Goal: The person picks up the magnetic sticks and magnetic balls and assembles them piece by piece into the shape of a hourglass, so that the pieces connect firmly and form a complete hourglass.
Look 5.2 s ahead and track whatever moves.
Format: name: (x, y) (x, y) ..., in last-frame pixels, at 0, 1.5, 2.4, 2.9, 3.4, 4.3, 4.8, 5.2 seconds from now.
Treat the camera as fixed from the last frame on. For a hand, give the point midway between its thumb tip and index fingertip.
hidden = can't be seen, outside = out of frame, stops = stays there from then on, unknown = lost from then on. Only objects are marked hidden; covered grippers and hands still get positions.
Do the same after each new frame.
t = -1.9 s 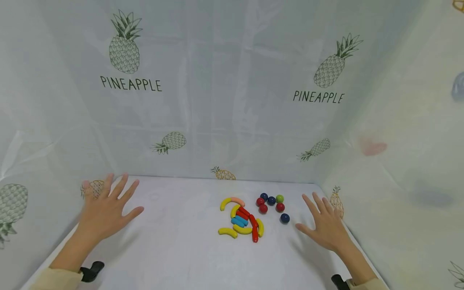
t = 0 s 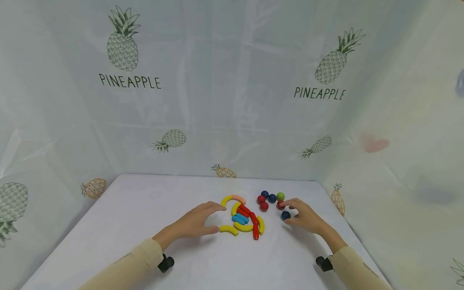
yellow curved magnetic stick: (229, 229) (229, 229) (206, 221) (199, 222) stops
dark blue magnetic ball: (286, 216) (286, 216) (285, 216) (285, 215) (281, 214) (242, 216) (226, 221) (220, 222)
left hand: (222, 222) (232, 233) (206, 225) (199, 226) stops
right hand: (285, 216) (287, 221) (287, 221) (287, 221) (282, 218) (242, 220) (225, 225) (218, 226)

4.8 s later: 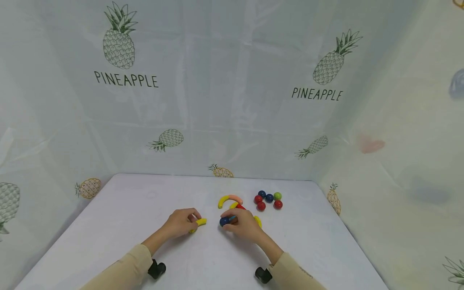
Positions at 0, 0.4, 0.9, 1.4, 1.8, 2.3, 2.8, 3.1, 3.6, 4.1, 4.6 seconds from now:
yellow curved magnetic stick: (198, 222) (199, 222) (199, 223) (200, 223) (201, 227) (202, 230) stops
dark blue magnetic ball: (224, 222) (217, 222) (213, 221) stops
right hand: (222, 226) (215, 226) (211, 225) (210, 223) (212, 222) (212, 222) (211, 224) (217, 222) (248, 220) (257, 225) (262, 226)

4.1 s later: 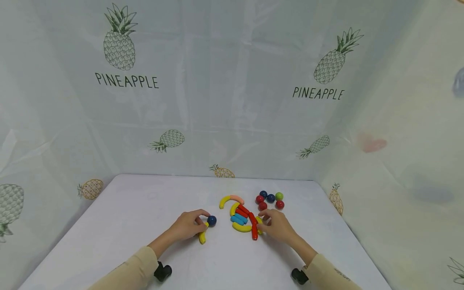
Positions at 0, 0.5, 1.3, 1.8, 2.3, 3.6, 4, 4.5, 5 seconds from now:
yellow curved magnetic stick: (202, 233) (202, 233) (202, 233) (202, 232) (203, 232) (201, 236) (200, 238) (200, 243) (203, 246)
dark blue magnetic ball: (212, 221) (212, 220) (211, 220) (211, 219) (211, 219) (208, 221) (205, 223) (203, 228) (203, 230)
yellow curved magnetic stick: (261, 225) (264, 224) (263, 216) (240, 214) (228, 215) (221, 216) (218, 218) (214, 219) (214, 220)
right hand: (259, 225) (263, 227) (263, 219) (239, 216) (227, 217) (222, 219) (219, 221) stops

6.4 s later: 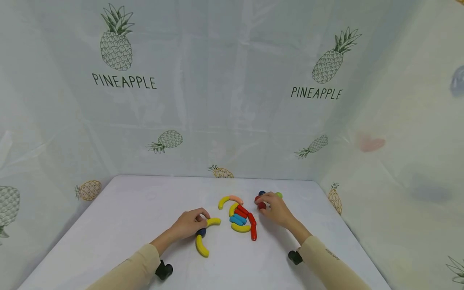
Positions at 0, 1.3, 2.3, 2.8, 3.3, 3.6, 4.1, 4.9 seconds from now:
yellow curved magnetic stick: (200, 246) (201, 247) (202, 245) (202, 247) (206, 251) (209, 251) (215, 252) (215, 252)
red magnetic ball: (262, 205) (257, 208) (225, 217) (222, 220) (219, 220) stops
right hand: (260, 210) (256, 212) (223, 220) (221, 224) (218, 223) (218, 223) (217, 223) (234, 225)

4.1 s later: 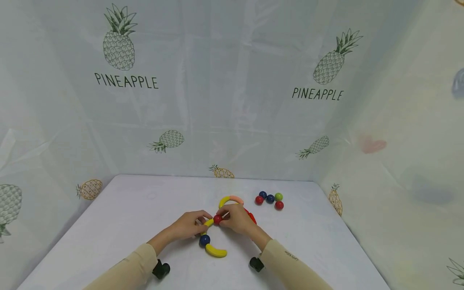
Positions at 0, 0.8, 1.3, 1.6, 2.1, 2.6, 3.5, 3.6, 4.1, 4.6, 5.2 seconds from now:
dark blue magnetic ball: (204, 240) (205, 240) (205, 240) (204, 240) (204, 240) (204, 240) (204, 240) (204, 240) (202, 241) (201, 244) (206, 250)
yellow curved magnetic stick: (206, 225) (206, 225) (206, 225) (206, 225) (206, 225) (206, 225) (206, 225) (206, 225) (204, 226) (201, 229) (200, 238)
red magnetic ball: (218, 219) (217, 219) (218, 219) (217, 219) (217, 220) (217, 220) (217, 220) (217, 220) (215, 220) (210, 221) (207, 225)
yellow curved magnetic stick: (241, 229) (241, 229) (242, 228) (241, 229) (237, 229) (235, 228) (231, 220) (231, 220) (228, 220) (224, 219) (220, 220)
right hand: (218, 223) (234, 225) (240, 232) (239, 234) (237, 233) (235, 232) (231, 223) (231, 222) (229, 222) (225, 223) (222, 223)

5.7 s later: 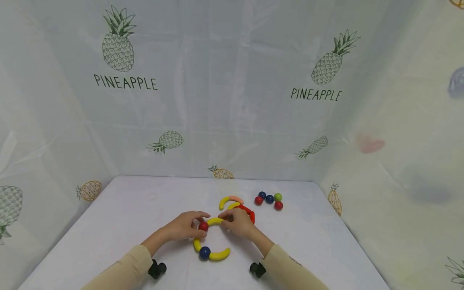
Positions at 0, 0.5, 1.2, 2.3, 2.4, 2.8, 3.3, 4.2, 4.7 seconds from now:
red magnetic ball: (258, 201) (258, 201) (258, 201) (258, 201) (258, 201) (258, 201) (259, 200) (259, 205) (251, 208)
right hand: (220, 224) (217, 225) (217, 225) (222, 225) (226, 222) (251, 207) (257, 205) (259, 209) (251, 210)

